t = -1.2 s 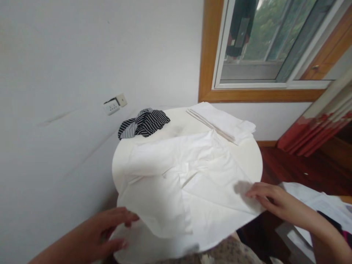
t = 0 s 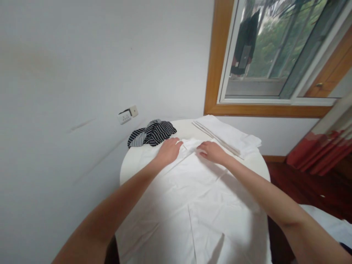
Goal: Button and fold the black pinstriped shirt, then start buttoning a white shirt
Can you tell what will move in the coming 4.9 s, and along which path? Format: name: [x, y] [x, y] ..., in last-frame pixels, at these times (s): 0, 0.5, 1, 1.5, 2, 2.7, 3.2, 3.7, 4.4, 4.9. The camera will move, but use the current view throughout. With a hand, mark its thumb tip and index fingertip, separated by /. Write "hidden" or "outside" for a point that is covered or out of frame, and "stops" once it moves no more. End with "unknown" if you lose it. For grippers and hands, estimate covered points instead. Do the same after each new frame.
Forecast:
white button-up shirt: [190, 202] [191, 199] [192, 193] [189, 199] [188, 191] [189, 192] stops
left hand: [177, 148]/[182, 145] [175, 161]/[173, 166] [136, 154]/[128, 162] [178, 144]/[180, 142] [179, 148]/[183, 144] [183, 145]/[186, 144] [185, 146]/[186, 145] [186, 146]/[186, 145] [186, 146]/[187, 146] [186, 148]/[189, 145]
right hand: [201, 154]/[198, 150] [208, 165]/[206, 162] [242, 143]/[240, 143] [195, 145]/[190, 142] [186, 147]/[184, 143] [188, 143]/[189, 145] [188, 142]/[189, 145] [187, 144]/[187, 146] [189, 143]/[189, 147] [197, 136]/[197, 143]

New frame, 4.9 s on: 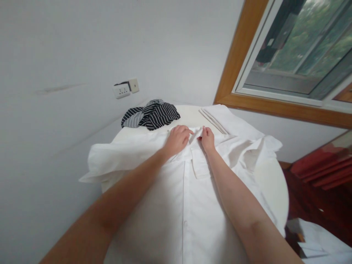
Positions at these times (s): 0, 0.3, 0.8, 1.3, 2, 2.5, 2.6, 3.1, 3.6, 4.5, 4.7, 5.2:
white button-up shirt: [186, 192] [187, 192] [187, 193] [188, 195] [188, 196] [189, 177] [187, 179] [185, 184] [185, 182] [186, 180] [187, 176] [183, 175]
left hand: [189, 137]/[193, 135] [184, 146]/[187, 142] [187, 150]/[191, 150] [190, 150]/[190, 149] [186, 146]/[186, 147] [177, 114]/[179, 111] [177, 122]/[181, 121] [175, 144]/[180, 142] [183, 145]/[186, 147] [187, 144]/[187, 143] [190, 128]/[192, 125] [177, 127]/[180, 125]
right hand: [204, 126]/[202, 133] [204, 126]/[202, 133] [207, 125]/[205, 133] [206, 125]/[204, 132] [208, 124]/[207, 132] [204, 98]/[206, 98] [195, 112]/[196, 109] [186, 150]/[179, 146] [189, 144]/[190, 144] [189, 138]/[190, 142] [195, 120]/[195, 126] [207, 125]/[207, 130]

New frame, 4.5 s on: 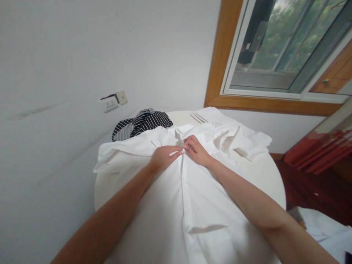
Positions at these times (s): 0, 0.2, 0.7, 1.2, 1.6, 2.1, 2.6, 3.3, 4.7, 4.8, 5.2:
left hand: [182, 152]/[183, 151] [183, 136]/[185, 133] [170, 136]/[173, 133] [178, 148]/[183, 147] [178, 153]/[182, 150] [180, 153]/[182, 152] [179, 155]/[181, 154] [181, 154]/[185, 152] [182, 153]/[184, 151] [178, 150]/[180, 149] [181, 153]/[181, 152]
right hand: [184, 147]/[186, 150] [187, 128]/[188, 133] [200, 130]/[201, 134] [201, 131]/[202, 135] [199, 138]/[201, 138] [215, 160]/[219, 160] [189, 154]/[179, 148] [190, 149]/[190, 154] [191, 152]/[186, 154] [192, 152]/[188, 155] [199, 147]/[198, 146]

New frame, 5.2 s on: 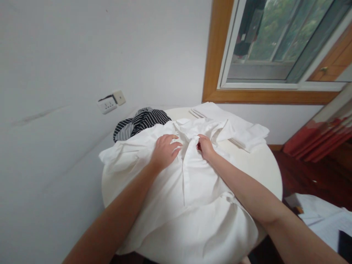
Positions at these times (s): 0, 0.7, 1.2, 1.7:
left hand: [181, 148]/[181, 147] [178, 161]/[179, 159] [181, 163]/[180, 163] [180, 163]/[179, 165]

